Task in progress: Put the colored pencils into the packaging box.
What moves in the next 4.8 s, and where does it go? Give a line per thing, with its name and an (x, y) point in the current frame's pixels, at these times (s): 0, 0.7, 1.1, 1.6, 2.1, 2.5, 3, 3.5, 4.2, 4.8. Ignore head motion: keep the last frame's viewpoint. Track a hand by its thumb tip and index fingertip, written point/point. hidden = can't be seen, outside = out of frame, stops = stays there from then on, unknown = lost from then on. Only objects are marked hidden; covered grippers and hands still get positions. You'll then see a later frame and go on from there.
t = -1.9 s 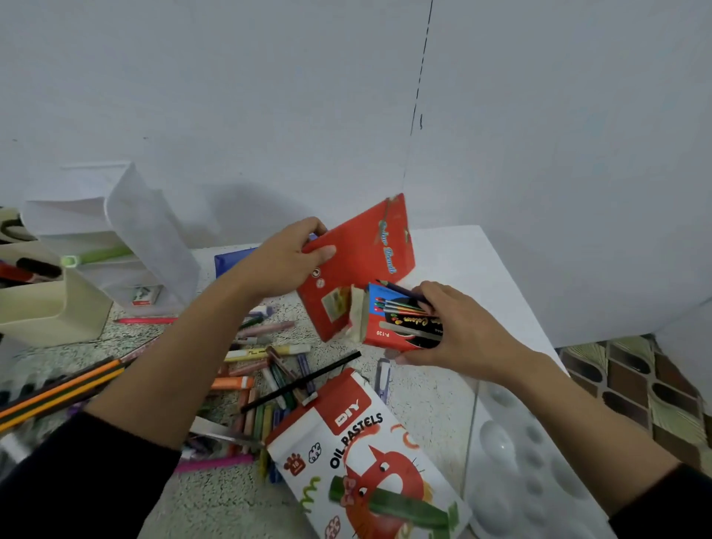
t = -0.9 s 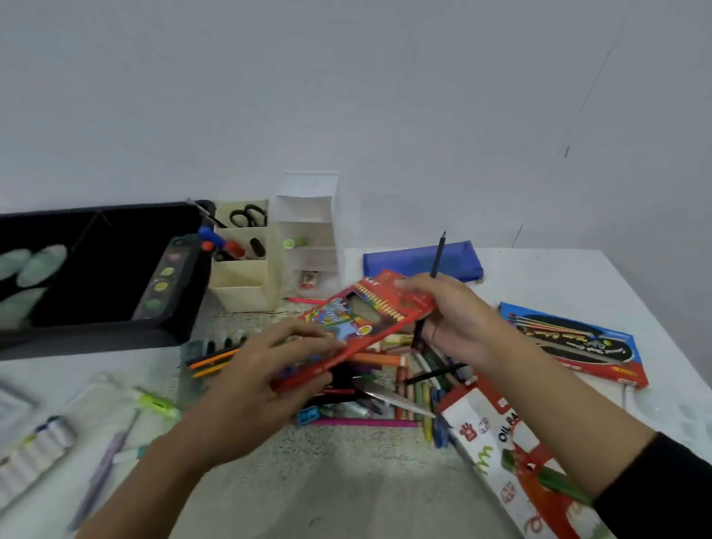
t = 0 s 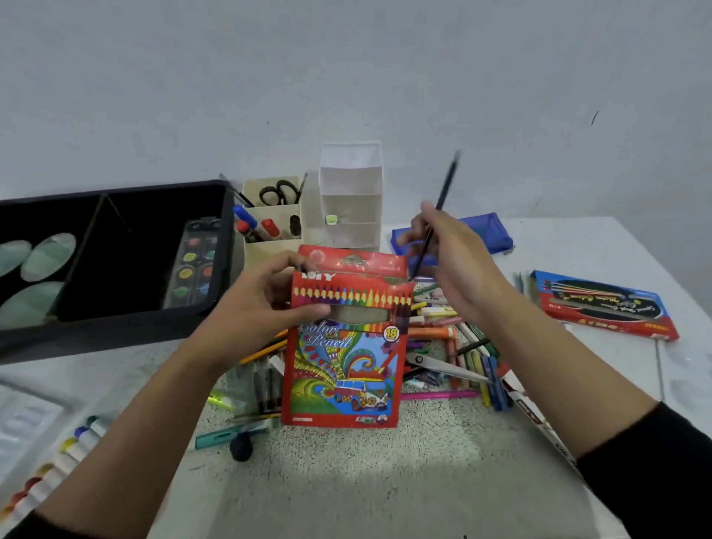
red colored pencil box: (346, 345) (300, 366) (236, 395) (174, 412) (191, 374) (162, 347) (189, 313) (192, 309) (190, 311) (212, 340)
dark navy pencil: (435, 217) (359, 255) (293, 282) (257, 299) hidden hidden hidden hidden hidden hidden
dark brown pencil: hidden hidden hidden hidden hidden hidden hidden (304, 288) (234, 212) (225, 226)
left hand: (323, 311)/(313, 281) (290, 287)/(291, 280) (218, 319)/(219, 316) (148, 331)/(148, 329) (160, 310)/(170, 303) (124, 286)/(131, 282) (157, 255)/(163, 253) (165, 249)/(171, 250) (163, 252)/(171, 250) (168, 270)/(189, 266)
right hand: (422, 203)/(418, 236) (337, 260)/(334, 284) (273, 308)/(284, 299) (236, 313)/(244, 302) (246, 286)/(244, 296) (293, 320)/(296, 322) (295, 345)/(291, 326) (287, 292)/(289, 287) (280, 189)/(276, 191) (238, 183)/(238, 188)

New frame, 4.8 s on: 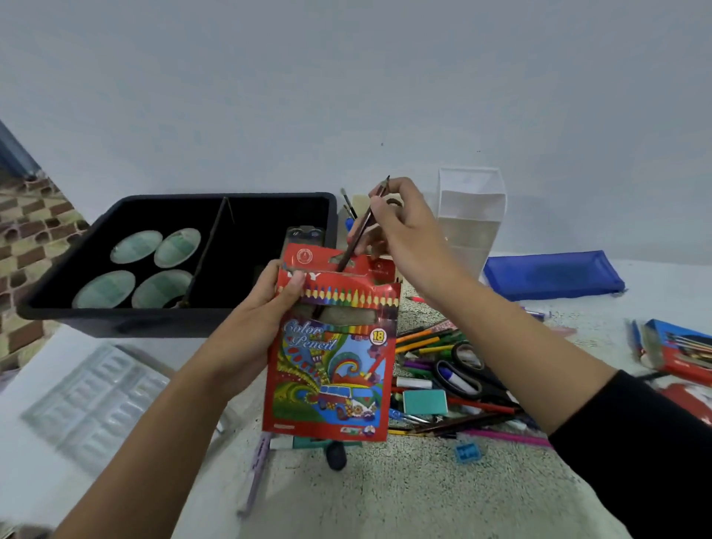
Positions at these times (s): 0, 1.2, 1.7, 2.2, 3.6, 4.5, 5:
red colored pencil box: (333, 346) (349, 388) (321, 389) (308, 370) (330, 394) (291, 441) (277, 445)
gray pencil: hidden hidden hidden (375, 339) (410, 263) (382, 350) (377, 361)
left hand: (306, 274)/(317, 272) (307, 335)/(292, 306) (280, 339)/(285, 326) (269, 323)/(261, 298) (310, 328)/(313, 311) (299, 366)/(309, 343) (311, 400)/(310, 368)
right hand: (375, 200)/(373, 205) (386, 337)/(393, 315) (412, 304)/(410, 300) (381, 347)/(376, 324) (405, 270)/(392, 279) (376, 352)/(382, 340) (393, 338)/(398, 338)

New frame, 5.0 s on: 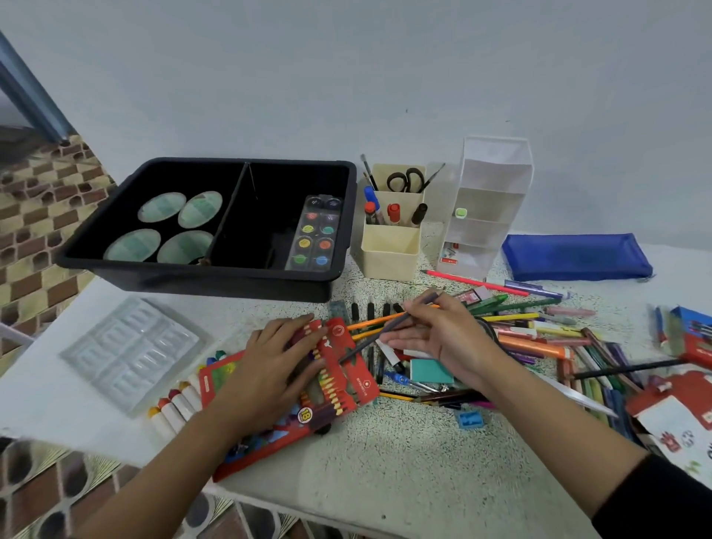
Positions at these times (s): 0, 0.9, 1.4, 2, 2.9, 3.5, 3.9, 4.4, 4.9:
red colored pencil box: (289, 397) (294, 365) (296, 363) (300, 353) (305, 359) (302, 358) (303, 355) (303, 356) (309, 353)
gray pencil: (388, 327) (376, 360) (357, 369) (358, 370) hidden hidden hidden hidden hidden
orange pencil: (384, 319) (384, 319) (384, 319) (384, 319) (401, 313) (416, 293) (413, 311) (390, 295) (411, 336)
left hand: (323, 359)/(323, 331) (322, 384)/(320, 322) (328, 408)/(323, 321) (333, 398)/(333, 317) (339, 404)/(345, 329) (337, 403)/(341, 323) (337, 401)/(339, 321) (336, 403)/(344, 327) (339, 402)/(347, 323)
right hand: (405, 306)/(410, 306) (391, 358)/(386, 359) (367, 368)/(358, 364) (375, 367)/(368, 362) (404, 302)/(399, 302) (428, 297)/(419, 295) (412, 314)/(403, 312) (386, 302)/(393, 311) (401, 337)/(398, 334)

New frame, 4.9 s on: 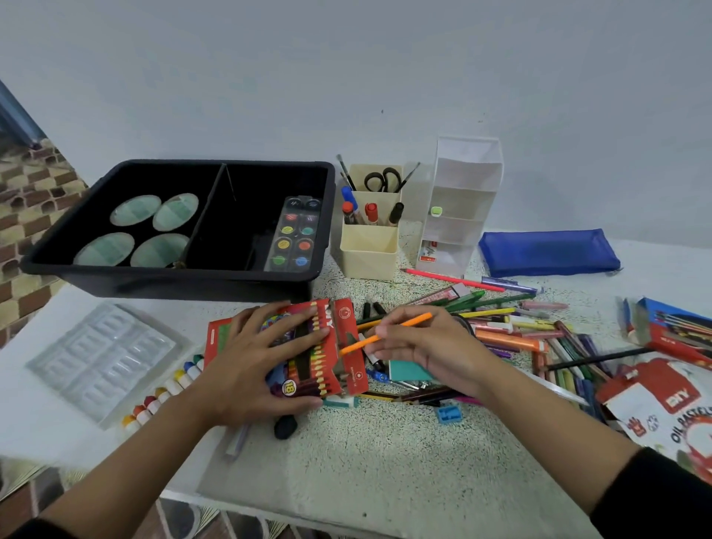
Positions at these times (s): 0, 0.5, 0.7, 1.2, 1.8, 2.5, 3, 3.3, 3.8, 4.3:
orange pencil: (386, 332) (372, 344) (368, 357) (346, 367) (327, 371) stops
dark green pencil: hidden hidden hidden hidden hidden (366, 319) (386, 305) (391, 292) (383, 321) (367, 334)
left hand: (319, 402)/(326, 323) (319, 404)/(328, 332) (318, 403)/(327, 331) (320, 401)/(326, 331) (313, 400)/(319, 327) (314, 390)/(321, 327) (316, 371)/(332, 324) (322, 366)/(330, 333) (319, 355)/(336, 330) (317, 348)/(325, 338)
right hand: (379, 335)/(376, 332) (365, 350)/(362, 347) (376, 353)/(373, 345) (356, 367)/(357, 362) (359, 368)/(353, 364) (373, 320)/(366, 309) (381, 310)/(382, 305) (386, 279)/(383, 277) (411, 303)/(419, 292) (377, 333)/(378, 325)

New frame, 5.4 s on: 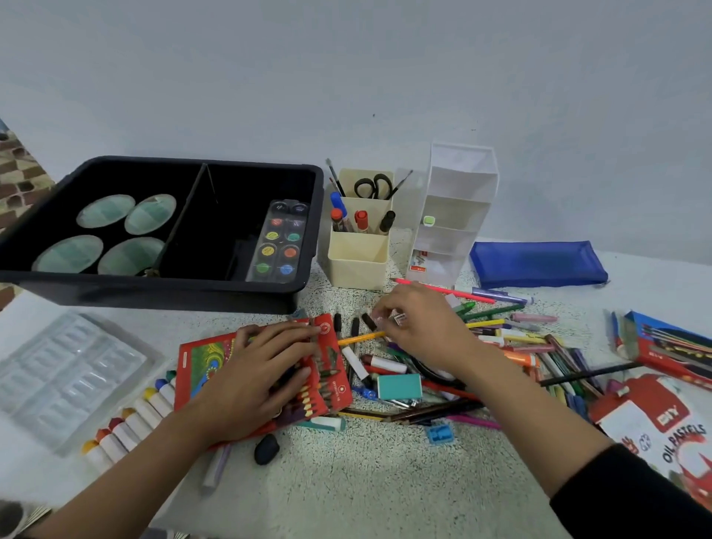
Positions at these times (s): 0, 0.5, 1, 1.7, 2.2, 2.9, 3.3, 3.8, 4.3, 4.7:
golden yellow pencil: (376, 335) (393, 315) (376, 305) (339, 338) (324, 351) stops
bright yellow pencil: (484, 323) (484, 323) (484, 323) (484, 323) (484, 323) (448, 333) (379, 337) (331, 349) (332, 346) (323, 342)
right hand: (380, 319)/(372, 319) (392, 315)/(386, 308) (393, 286)/(392, 287) (330, 345)/(328, 335) (330, 356)/(322, 362) (420, 324)/(413, 330) (341, 336)/(333, 335) (353, 339)/(343, 341) (352, 344)/(351, 340) (328, 353)/(323, 347)

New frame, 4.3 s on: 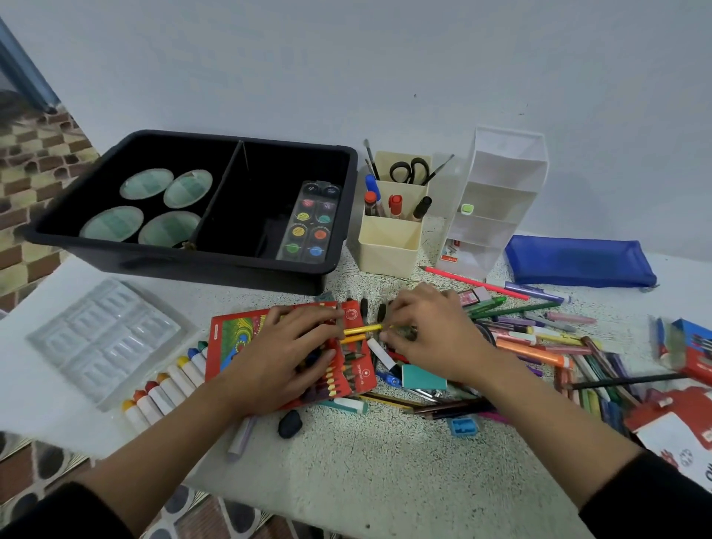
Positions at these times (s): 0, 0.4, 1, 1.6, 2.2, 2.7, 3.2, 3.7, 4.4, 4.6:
bright yellow pencil: (369, 328) (358, 325) (352, 323) (346, 322) (361, 305) (450, 281) (389, 313) (370, 330) (353, 331) (351, 334)
left hand: (332, 353)/(341, 336) (335, 352)/(346, 328) (334, 353)/(340, 337) (332, 353)/(337, 338) (331, 352)/(336, 329) (336, 353)/(353, 330) (320, 337)/(329, 324) (324, 343)/(334, 322) (329, 347)/(332, 326) (331, 347)/(333, 326)
right hand: (378, 330)/(377, 326) (353, 337)/(349, 331) (377, 320)/(366, 319) (352, 336)/(348, 331) (384, 301)/(384, 301) (427, 231)/(415, 215) (360, 326)/(352, 322) (379, 325)/(366, 324) (360, 323)/(350, 325) (356, 326)/(344, 327)

